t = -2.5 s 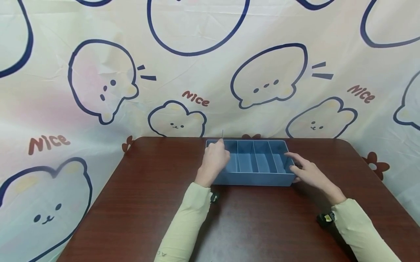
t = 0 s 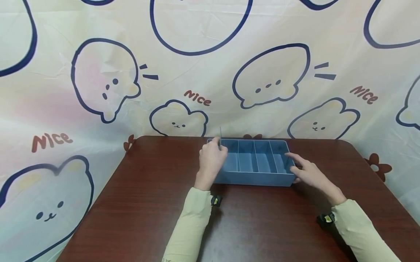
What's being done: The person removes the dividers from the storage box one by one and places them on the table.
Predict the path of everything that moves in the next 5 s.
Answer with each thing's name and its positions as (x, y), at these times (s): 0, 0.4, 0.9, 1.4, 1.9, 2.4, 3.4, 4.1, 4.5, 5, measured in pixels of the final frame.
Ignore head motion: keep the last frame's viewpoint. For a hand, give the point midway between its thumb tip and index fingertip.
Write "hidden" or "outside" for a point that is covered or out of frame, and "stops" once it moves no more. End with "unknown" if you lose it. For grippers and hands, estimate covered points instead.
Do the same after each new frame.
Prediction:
blue plastic divider: (220, 148) (222, 148) (221, 147) (220, 147) (217, 144) (215, 144) (204, 145) (197, 146) (188, 146) (178, 144)
left hand: (217, 142) (218, 142) (217, 141) (212, 139) (207, 136) (202, 137) (192, 136) (187, 136) (180, 138) (170, 136)

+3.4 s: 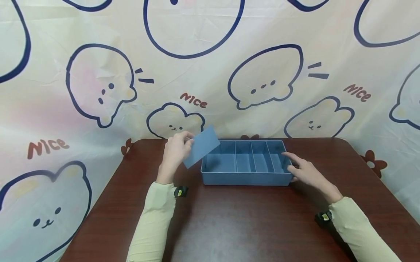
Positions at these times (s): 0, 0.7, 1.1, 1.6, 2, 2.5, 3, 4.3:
blue plastic divider: (201, 147) (194, 148) (185, 148) (174, 146) (174, 150) (174, 152) (176, 152) (179, 157)
left hand: (189, 138) (183, 138) (177, 140) (167, 138) (168, 141) (168, 143) (167, 147) (167, 140)

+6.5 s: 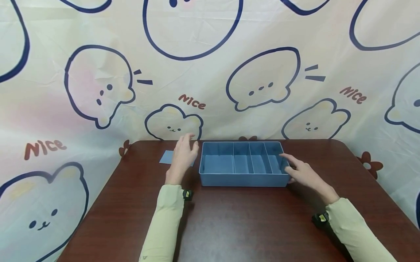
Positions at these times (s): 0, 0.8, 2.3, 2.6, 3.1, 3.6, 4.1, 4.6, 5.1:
left hand: (191, 138) (204, 140) (225, 146) (228, 147) (231, 147) (231, 149) (231, 151) stops

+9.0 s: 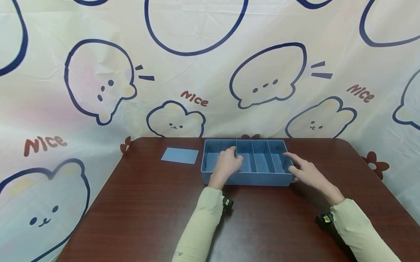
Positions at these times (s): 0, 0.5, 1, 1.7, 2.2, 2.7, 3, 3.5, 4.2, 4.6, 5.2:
blue plastic divider: (237, 155) (237, 153) (237, 152) (236, 150) (236, 149) (236, 148) (236, 147) (233, 148) (233, 144) (232, 143) (225, 142)
left hand: (233, 151) (234, 149) (234, 147) (233, 145) (233, 144) (233, 142) (233, 141) (230, 140) (223, 138) (221, 137) (215, 136)

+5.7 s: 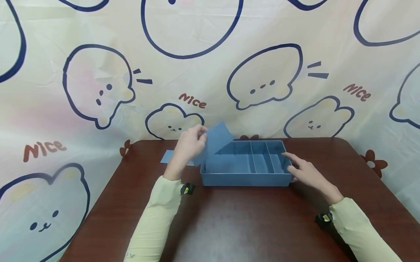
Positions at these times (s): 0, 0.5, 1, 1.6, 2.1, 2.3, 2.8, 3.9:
blue plastic divider: (211, 143) (200, 149) (189, 155) (179, 160) (176, 167) (174, 171) (172, 174) (173, 174)
left hand: (203, 133) (196, 138) (190, 148) (179, 155) (175, 160) (173, 162) (173, 166) (175, 167)

